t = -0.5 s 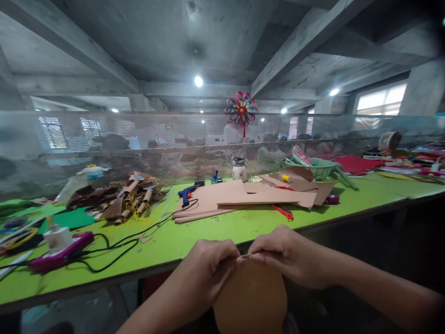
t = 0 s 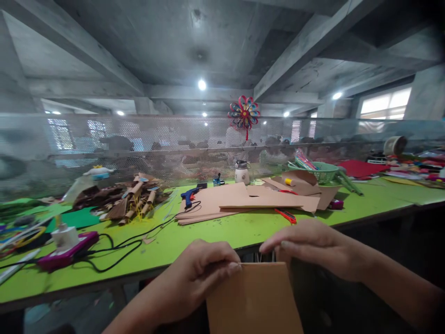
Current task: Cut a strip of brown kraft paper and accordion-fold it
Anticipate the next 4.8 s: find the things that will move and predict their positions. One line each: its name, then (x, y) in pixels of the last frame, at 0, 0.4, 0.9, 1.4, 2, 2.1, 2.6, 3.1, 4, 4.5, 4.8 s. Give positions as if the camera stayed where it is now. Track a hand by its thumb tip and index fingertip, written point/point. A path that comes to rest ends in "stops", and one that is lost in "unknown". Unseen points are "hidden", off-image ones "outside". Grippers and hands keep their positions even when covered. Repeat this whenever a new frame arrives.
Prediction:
brown kraft paper strip: (254, 302) (253, 306) (255, 274) (252, 286) (241, 293) (241, 295) (244, 296) (249, 300) (244, 303) (247, 312) (246, 314)
left hand: (239, 269)/(237, 282) (254, 270)/(253, 270) (223, 210)/(226, 211) (226, 228)/(228, 230) (224, 226)/(225, 228) (224, 226)/(225, 228) (228, 226)/(228, 228) (227, 226)/(228, 226) (220, 227)/(223, 230) (219, 228)/(220, 231) (221, 233)/(220, 237)
right hand: (285, 254)/(259, 253) (268, 291)/(250, 284) (239, 218)/(237, 221) (232, 227)/(231, 229) (234, 226)/(233, 226) (234, 226)/(234, 227) (235, 226)/(234, 227) (240, 225)/(237, 226) (240, 225)/(240, 226) (243, 227)/(244, 226) (241, 230)/(243, 230)

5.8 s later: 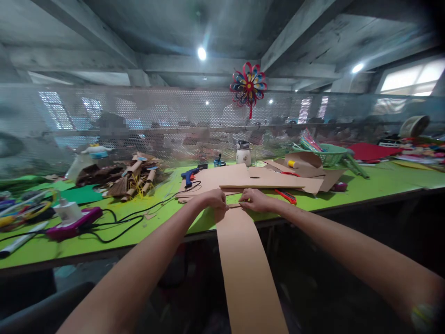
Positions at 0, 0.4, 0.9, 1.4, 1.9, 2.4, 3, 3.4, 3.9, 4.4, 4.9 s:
brown kraft paper strip: (247, 269) (243, 268) (245, 261) (240, 247) (236, 234) (238, 257) (235, 258) (227, 275) (223, 278) (245, 268) (243, 270)
left hand: (227, 209)/(223, 208) (231, 203)/(223, 210) (228, 207)/(227, 215) (235, 211)/(230, 216) (228, 214)/(232, 215) (216, 219)/(215, 227) (228, 215)/(225, 223) (224, 215)/(213, 223) (240, 226)/(240, 229) (227, 200)/(226, 206) (217, 205)/(218, 209)
right hand: (242, 204)/(242, 208) (236, 203)/(239, 206) (238, 204)/(238, 206) (245, 209)/(243, 210) (239, 213)/(238, 215) (237, 215)/(236, 218) (239, 213)/(241, 218) (245, 212)/(248, 225) (246, 229)/(237, 224) (228, 204)/(227, 208) (226, 205)/(225, 206)

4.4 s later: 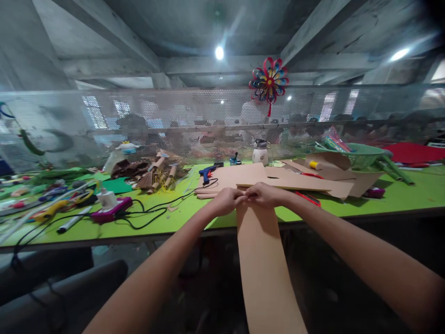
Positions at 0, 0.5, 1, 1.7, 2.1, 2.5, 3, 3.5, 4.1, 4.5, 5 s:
brown kraft paper strip: (264, 267) (260, 269) (256, 268) (250, 273) (253, 275) (253, 277) (252, 278) (254, 279) (249, 278) (254, 279) (261, 270)
left hand: (246, 197)/(244, 203) (234, 202)/(236, 206) (238, 203)/(239, 204) (240, 204)/(240, 205) (241, 204)/(243, 207) (242, 205)/(243, 207) (238, 205)/(240, 210) (235, 206)/(236, 210) (236, 207)/(235, 210) (236, 200)/(237, 203) (247, 201)/(235, 208)
right hand: (247, 201)/(245, 205) (244, 202)/(242, 203) (243, 204)/(241, 203) (247, 205)/(246, 206) (247, 205)/(245, 205) (247, 205)/(245, 207) (254, 206)/(256, 207) (257, 208)/(257, 209) (254, 212)/(256, 211) (256, 210)/(258, 210) (260, 205)/(259, 208)

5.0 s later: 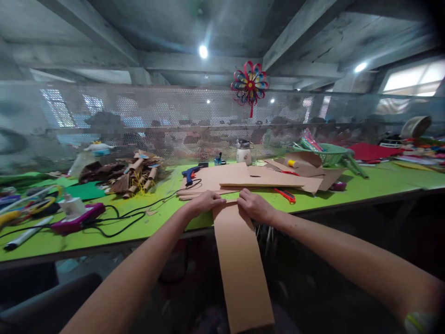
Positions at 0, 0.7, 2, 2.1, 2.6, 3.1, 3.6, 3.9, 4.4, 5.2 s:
brown kraft paper strip: (242, 265) (240, 265) (235, 267) (234, 264) (229, 257) (232, 269) (241, 248) (245, 265) (255, 263) (238, 267)
left hand: (229, 201)/(218, 208) (224, 205)/(223, 209) (229, 207)/(225, 213) (230, 207)/(226, 213) (225, 208)/(217, 215) (215, 210)/(215, 214) (217, 208)/(217, 210) (236, 217)/(237, 215) (229, 197)/(228, 201) (223, 205)/(225, 203)
right hand: (241, 204)/(241, 207) (227, 206)/(230, 209) (231, 207)/(240, 211) (231, 208)/(240, 211) (231, 207)/(242, 212) (240, 207)/(235, 212) (251, 194)/(237, 188) (252, 218)/(237, 212) (235, 202)/(235, 205) (230, 205)/(230, 205)

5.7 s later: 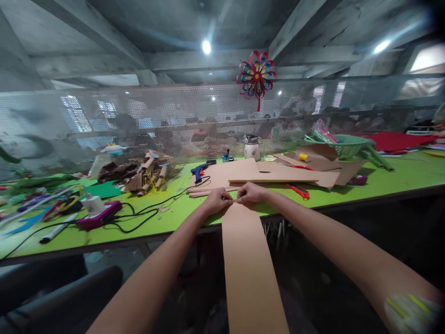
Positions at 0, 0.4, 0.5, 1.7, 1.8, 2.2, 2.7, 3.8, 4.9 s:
brown kraft paper strip: (250, 267) (250, 274) (250, 276) (251, 264) (252, 265) (254, 267) (255, 268) (249, 271) (245, 251)
right hand: (237, 203)/(240, 203) (238, 201)/(240, 203) (238, 200)/(239, 202) (239, 202)/(239, 202) (240, 201)/(240, 202) (244, 201)/(245, 202) (242, 203)/(244, 201) (249, 201)/(250, 203) (248, 201)/(249, 204)

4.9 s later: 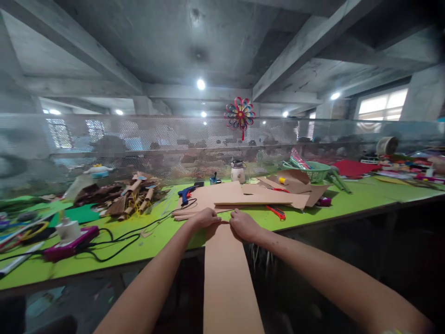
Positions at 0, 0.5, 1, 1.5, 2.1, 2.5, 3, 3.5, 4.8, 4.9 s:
left hand: (222, 221)/(214, 225) (218, 222)/(214, 226) (219, 220)/(213, 225) (220, 222)/(214, 230) (222, 222)/(219, 228) (222, 223)/(215, 228) (221, 223)/(216, 227) (220, 224)/(216, 228) (211, 225)/(207, 231) (211, 226)/(209, 230)
right hand: (232, 224)/(233, 227) (230, 216)/(226, 212) (221, 220)/(222, 224) (222, 222)/(223, 224) (222, 222)/(223, 224) (221, 223)/(222, 224) (221, 221)/(221, 223) (223, 220)/(228, 225) (225, 224)/(226, 225) (225, 224)/(227, 225)

